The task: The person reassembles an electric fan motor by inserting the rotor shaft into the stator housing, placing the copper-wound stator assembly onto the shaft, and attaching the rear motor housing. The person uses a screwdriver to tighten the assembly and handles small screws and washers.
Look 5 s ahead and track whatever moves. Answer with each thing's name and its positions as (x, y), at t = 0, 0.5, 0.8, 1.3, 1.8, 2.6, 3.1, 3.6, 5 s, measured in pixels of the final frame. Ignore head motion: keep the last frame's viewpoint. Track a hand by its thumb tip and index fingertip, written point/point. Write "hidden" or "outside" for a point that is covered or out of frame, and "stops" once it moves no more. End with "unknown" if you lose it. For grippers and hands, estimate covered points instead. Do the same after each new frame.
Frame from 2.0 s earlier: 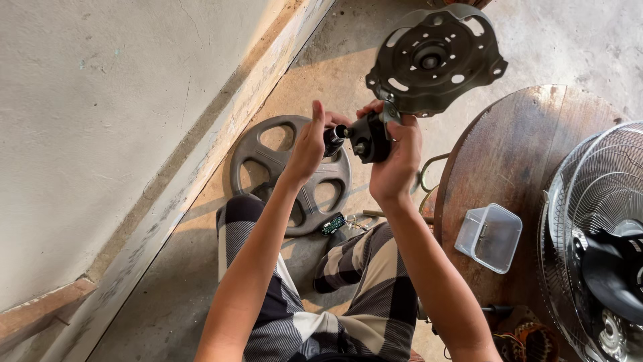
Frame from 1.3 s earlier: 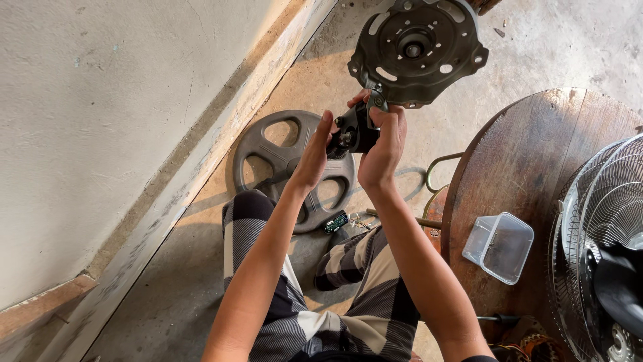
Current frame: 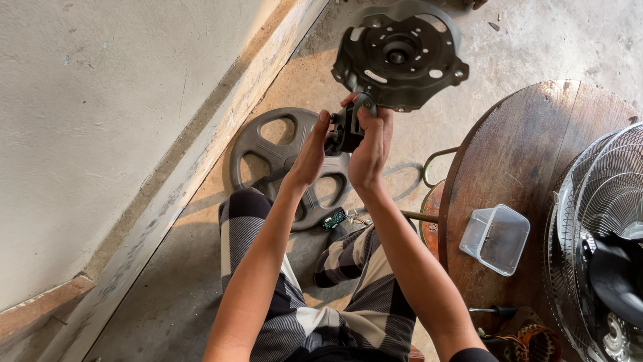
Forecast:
dark metal motor housing with hinge bracket: (398, 60) (396, 64) (411, 73) (401, 56) (416, 61) (398, 69) (363, 72) (410, 88) (384, 77)
left hand: (323, 118)/(336, 119) (321, 112)/(341, 120) (325, 105)/(351, 132) (328, 114)/(347, 135) (316, 111)/(332, 120) (319, 111)/(342, 118) (322, 117)/(343, 117) (327, 124)/(346, 134) (316, 129)/(335, 111)
right hand: (367, 112)/(357, 100) (363, 112)/(353, 101) (373, 111)/(358, 104) (374, 95)/(363, 93) (384, 104)/(367, 98) (372, 108)/(361, 102) (360, 113)/(348, 107) (380, 117)/(359, 116) (360, 118)/(347, 110)

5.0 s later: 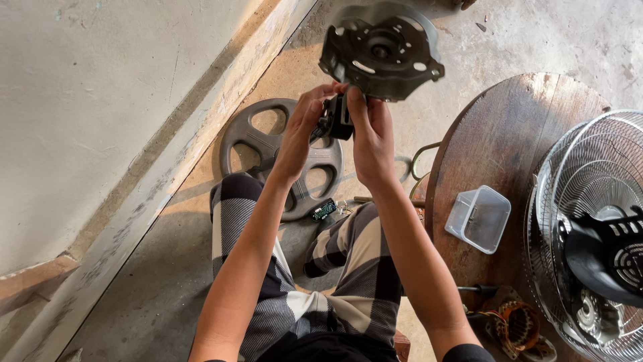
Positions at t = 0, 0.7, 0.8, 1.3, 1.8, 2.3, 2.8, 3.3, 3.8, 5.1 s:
dark metal motor housing with hinge bracket: (381, 54) (369, 43) (368, 46) (367, 44) (357, 48) (351, 56) (352, 58) (351, 60) (348, 59) (354, 59)
left hand: (314, 104)/(333, 90) (342, 115)/(336, 81) (341, 118)/(335, 85) (339, 116)/(335, 101) (346, 132)/(335, 99) (338, 128)/(332, 93) (339, 133)/(332, 94) (336, 134)/(331, 97) (341, 139)/(332, 97) (319, 126)/(319, 123)
right hand: (357, 93)/(345, 87) (373, 104)/(357, 80) (372, 116)/(357, 87) (343, 135)/(355, 102) (351, 132)/(357, 101) (345, 135)/(354, 104) (342, 137)/(352, 106) (338, 139)/(347, 109) (343, 137)/(347, 110) (345, 134)/(342, 130)

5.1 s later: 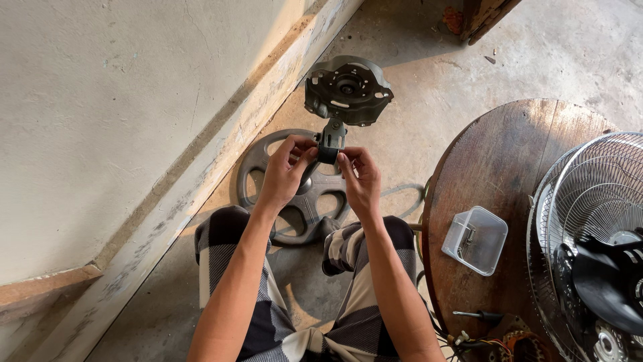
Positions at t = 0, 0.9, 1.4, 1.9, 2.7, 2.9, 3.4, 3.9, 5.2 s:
left hand: (317, 150)/(317, 147) (317, 151)/(317, 155) (305, 138)/(310, 136) (315, 140)/(316, 130) (316, 136)/(315, 135) (316, 139)/(316, 134) (317, 137)/(317, 135) (312, 134)/(315, 134) (332, 153)/(327, 127)
right hand: (341, 156)/(339, 153) (343, 153)/(343, 151) (342, 153)/(340, 138) (342, 152)/(337, 139) (342, 152)/(339, 138) (342, 153)/(338, 140) (342, 153)/(339, 141) (351, 153)/(350, 136) (346, 168)/(351, 141)

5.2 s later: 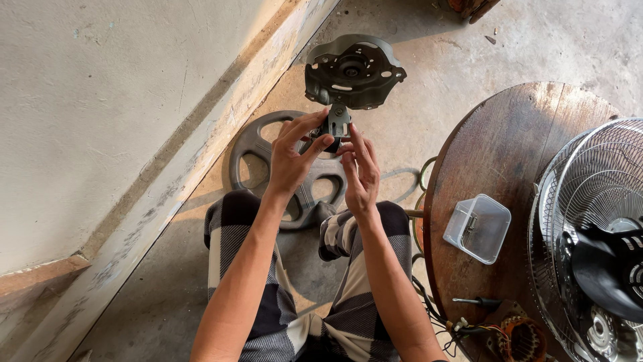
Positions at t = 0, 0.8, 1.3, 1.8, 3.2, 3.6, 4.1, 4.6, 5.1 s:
dark metal motor housing with hinge bracket: (353, 73) (353, 73) (348, 70) (348, 68) (355, 72) (354, 71) (352, 73) (350, 64) (348, 51)
left hand: (333, 139)/(328, 111) (333, 141)/(325, 115) (340, 151)/(326, 111) (332, 146)/(323, 113) (324, 142)/(327, 116) (327, 145)/(327, 118) (329, 146)/(333, 121) (326, 161)/(322, 125) (323, 200)/(323, 174)
right hand: (347, 154)/(352, 126) (342, 153)/(355, 126) (338, 153)/(343, 129) (338, 154)/(341, 133) (347, 146)/(348, 129) (346, 147)/(348, 129) (342, 147)/(346, 130) (335, 160)/(348, 135) (350, 191)/(361, 167)

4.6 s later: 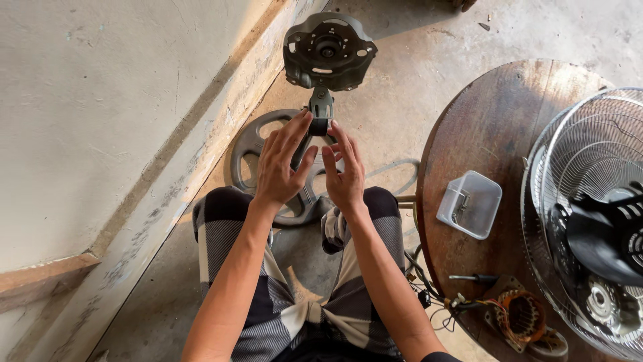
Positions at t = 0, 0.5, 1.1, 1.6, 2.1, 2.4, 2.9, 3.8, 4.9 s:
motor rotor with steel shaft: (550, 344) (550, 344) (550, 344) (550, 344) (550, 344) (550, 344) (551, 357) outside (448, 286)
left hand: (314, 148)/(307, 114) (314, 185)/(312, 160) (450, 294)/(460, 278) (495, 336)/(503, 321) outside/(550, 349) outside outside outside (444, 312)/(469, 291)
right hand: (324, 148)/(334, 123) (338, 175)/(347, 151) (466, 310)/(479, 293) (517, 361)/(528, 347) outside outside outside outside (440, 342)/(450, 325)

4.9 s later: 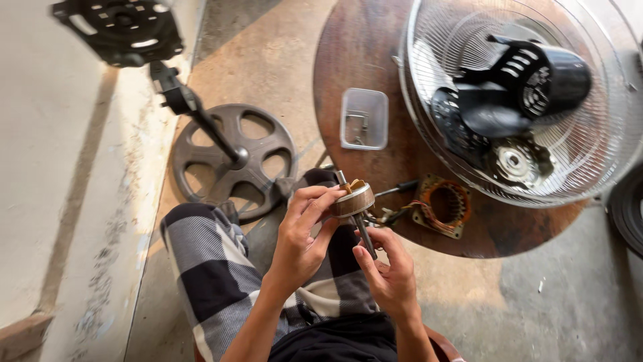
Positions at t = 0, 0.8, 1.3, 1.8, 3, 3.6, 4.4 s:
dark metal motor housing with hinge bracket: (123, 24) (123, 24) (123, 24) (123, 24) (132, 37) stops
motor rotor with steel shaft: (353, 199) (243, 183) (223, 165) (226, 128) (205, 86) (200, 82) (195, 81)
left hand: (336, 220)/(341, 190) (222, 206)/(210, 182) (199, 184)/(184, 160) (72, 105)/(91, 98) (100, 50)/(125, 41) (102, 52)/(119, 37) (99, 54)/(117, 37)
right hand: (356, 248)/(360, 231) (264, 239)/(263, 223) (230, 193)/(217, 190) (221, 142)/(215, 151) (196, 95)/(190, 104) (189, 89)/(183, 103) (183, 83)/(175, 102)

